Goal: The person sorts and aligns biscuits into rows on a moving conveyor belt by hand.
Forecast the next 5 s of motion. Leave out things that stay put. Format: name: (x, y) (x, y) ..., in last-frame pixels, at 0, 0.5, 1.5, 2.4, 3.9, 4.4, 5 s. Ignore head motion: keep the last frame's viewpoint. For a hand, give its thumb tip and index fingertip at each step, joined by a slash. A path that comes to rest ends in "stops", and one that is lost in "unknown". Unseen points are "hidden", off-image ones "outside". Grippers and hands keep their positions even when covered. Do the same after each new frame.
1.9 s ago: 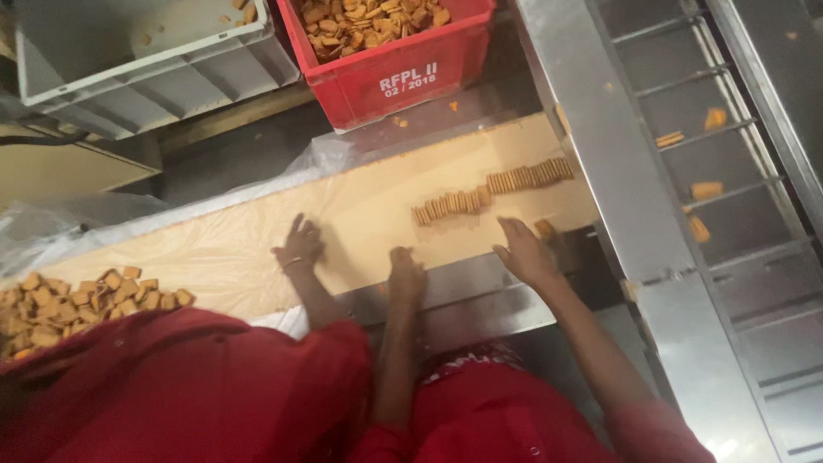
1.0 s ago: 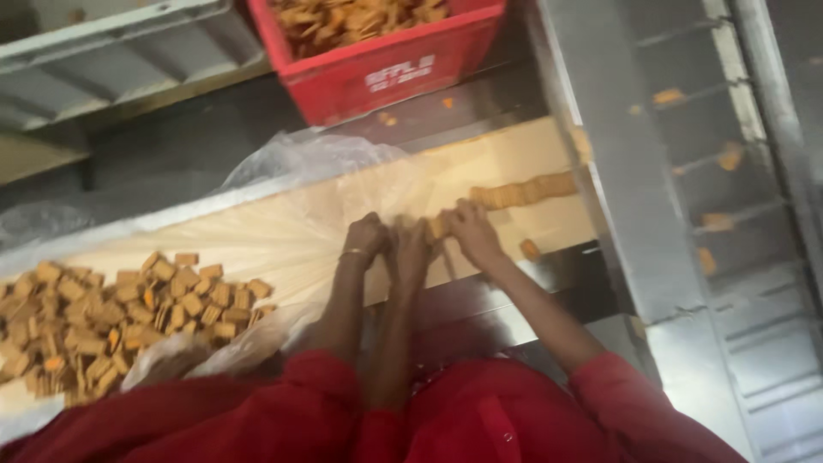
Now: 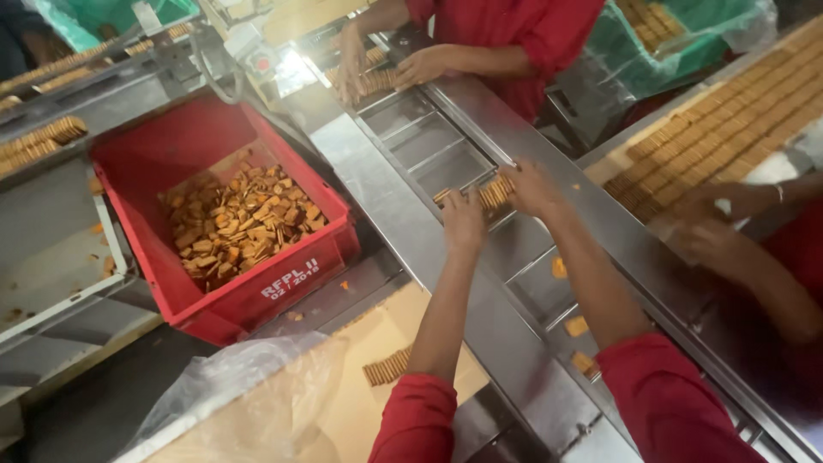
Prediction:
short stack of biscuits: (489, 195) (469, 174) hidden (375, 87) stops
short stack of biscuits: (388, 367) (388, 367) (381, 370) (426, 134) (445, 147) stops
short stack of biscuits: hidden hidden hidden (417, 326) (416, 343) (369, 383) (474, 167)
left hand: (487, 212)/(472, 184) (427, 168)/(425, 149) (365, 405)/(342, 381) (416, 161)/(400, 130) (392, 409)/(376, 377) (370, 403)/(345, 385) (456, 184)/(446, 167)
right hand: (509, 196)/(500, 172) (499, 151)/(495, 151) (419, 380)/(406, 353) (441, 143)/(430, 121) (403, 375)/(396, 358) (388, 370)/(381, 363) (483, 169)/(471, 148)

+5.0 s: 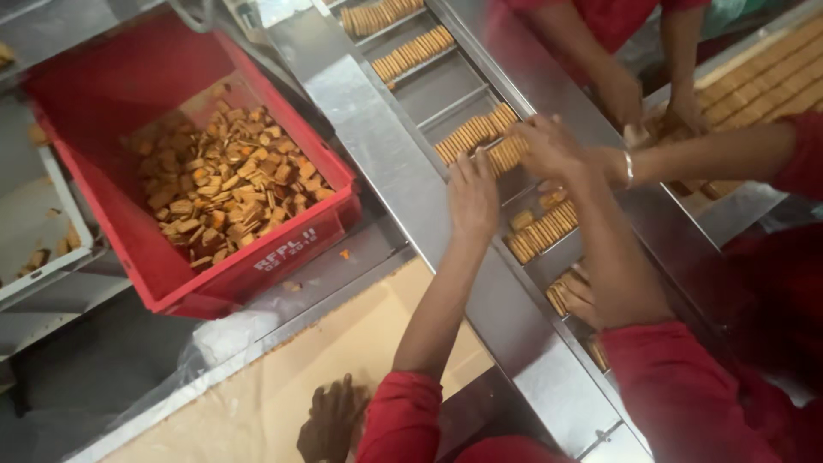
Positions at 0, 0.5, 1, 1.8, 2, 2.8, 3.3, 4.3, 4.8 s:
short stack of biscuits: hidden hidden (439, 330) (433, 311) (420, 316) (397, 373) (645, 457) (693, 408) (695, 433)
left hand: (481, 173)/(471, 152) (515, 211)/(512, 190) (453, 250)/(451, 230) (397, 345)/(392, 343) (406, 354)/(379, 331) (400, 395)/(385, 368) outside/(653, 429) (691, 439)/(694, 403) outside/(717, 459)
right hand: (515, 159)/(502, 132) (547, 133)/(534, 116) (575, 246)/(572, 228) (459, 307)/(447, 283) (448, 309)/(442, 286) (410, 384)/(397, 360) outside/(654, 443) (719, 434)/(722, 404) (715, 436)/(708, 403)

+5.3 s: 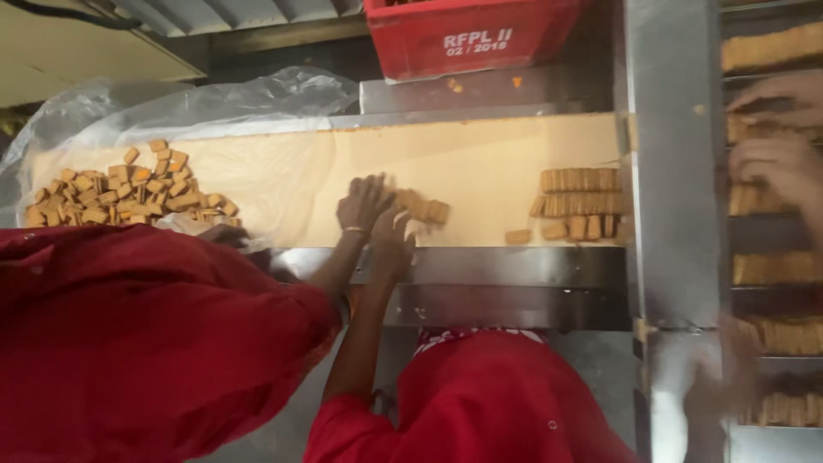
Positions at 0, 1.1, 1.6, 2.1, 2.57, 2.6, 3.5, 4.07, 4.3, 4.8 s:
short stack of biscuits: (422, 207) (424, 204) (696, 255) outside outside stops
short stack of biscuits: hidden hidden hidden hidden (525, 199) (525, 199) (526, 199) (643, 278) (750, 358) (801, 299)
left hand: (414, 236)/(411, 216) (425, 226)/(424, 197) (610, 257)/(637, 224) (734, 358)/(770, 320) (474, 252)/(475, 223) (475, 246)/(476, 216) (514, 219)/(511, 188) (624, 297)/(638, 264) (730, 336)/(756, 325) (774, 308)/(794, 262)

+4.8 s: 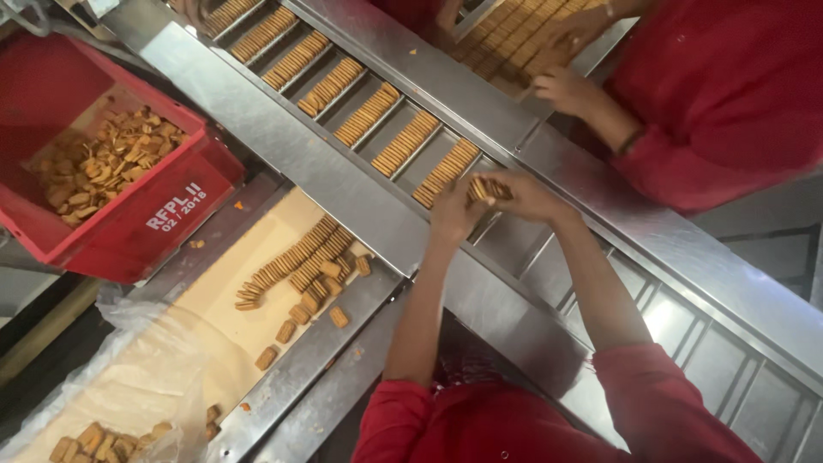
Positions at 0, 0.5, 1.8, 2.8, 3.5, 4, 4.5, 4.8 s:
short stack of biscuits: (490, 189) (475, 260) (502, 203) (436, 169) (436, 169) (392, 137) (330, 103) (330, 103)
left hand: (491, 204)/(473, 173) (458, 262)/(465, 239) (485, 229)/(481, 194) (356, 131)/(361, 122) (363, 111)/(370, 103) (396, 110)/(401, 100) (217, 263)/(216, 251) (196, 396)/(184, 385)
right hand: (490, 206)/(478, 177) (483, 268)/(476, 247) (510, 214)/(496, 194) (419, 123)/(417, 116) (411, 89)/(405, 86) (415, 103)/(409, 99) (323, 126)/(304, 115) (291, 294)/(279, 281)

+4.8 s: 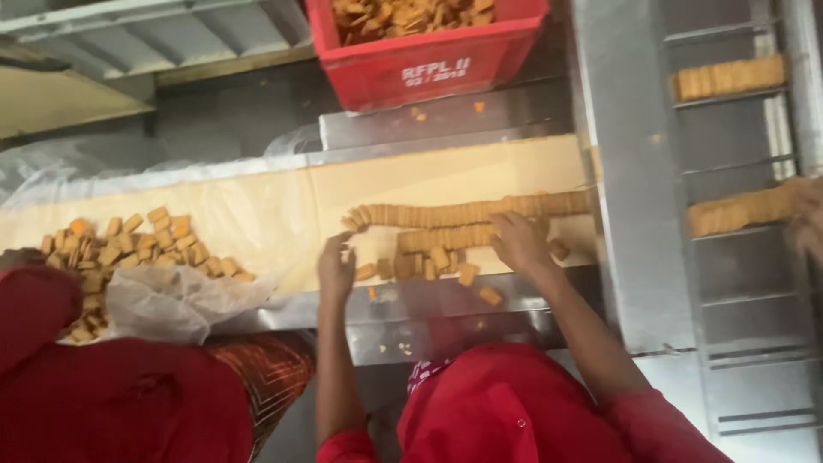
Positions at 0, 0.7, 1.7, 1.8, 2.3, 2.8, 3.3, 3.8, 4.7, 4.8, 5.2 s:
short stack of biscuits: (446, 238) (436, 245) (803, 230) (784, 228) (790, 66) stops
short stack of biscuits: (547, 205) (547, 205) (547, 205) (547, 205) (561, 188) (533, 218) (532, 226) outside (780, 207) stops
short stack of biscuits: (463, 212) (463, 212) (463, 212) (463, 212) (463, 212) (463, 212) (463, 212) (463, 212) (431, 218) (407, 225) (438, 211)
left hand: (357, 247)/(353, 231) (400, 261)/(403, 231) (748, 236)/(756, 202) (726, 250)/(735, 206) (533, 210)/(530, 185) (514, 236)/(527, 195) (508, 227)/(518, 212) (766, 252)/(763, 236) (390, 129)/(435, 116) (418, 132)/(465, 112) (386, 118)/(416, 92)
right hand: (494, 235)/(491, 212) (466, 260)/(464, 236) (818, 234)/(811, 195) (811, 213)/(802, 178) (621, 252)/(634, 223) (535, 241)/(548, 216) (526, 249)/(549, 224) (796, 268)/(814, 237) (552, 211)/(545, 204) (482, 210)/(483, 207) (466, 196)/(462, 198)

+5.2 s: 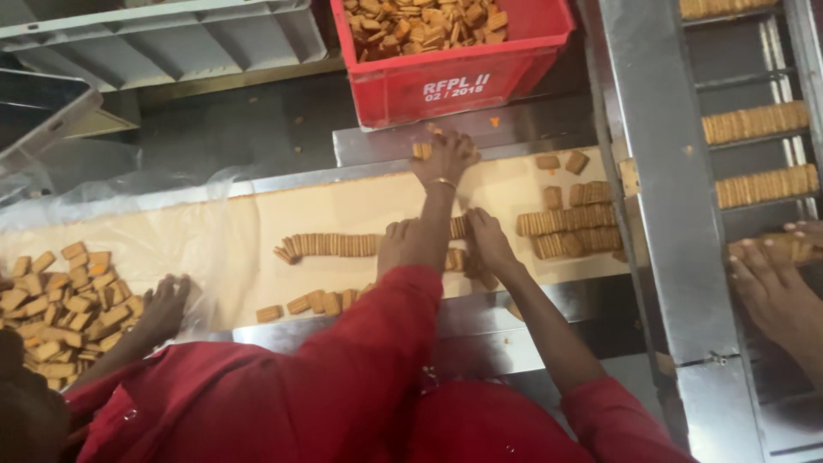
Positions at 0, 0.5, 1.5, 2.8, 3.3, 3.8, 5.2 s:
short stack of biscuits: (450, 229) (514, 214) (781, 179) hidden hidden hidden hidden
short stack of biscuits: (327, 244) (327, 244) (327, 244) (448, 210) outside (739, 230) (739, 230)
small bunch of biscuits: hidden hidden hidden (562, 242) (562, 242) (562, 242) (490, 272)
left hand: (398, 137)/(430, 112) (501, 224)/(491, 196) (389, 259)/(387, 236) (430, 232)/(420, 201) (798, 282)/outside (686, 287)/(694, 257) (463, 275)/(459, 250)
right hand: (473, 214)/(467, 217) (545, 215)/(538, 195) (555, 218)/(562, 193) (465, 222)/(459, 194) outside (818, 222)/(809, 201) (500, 279)/(501, 250)

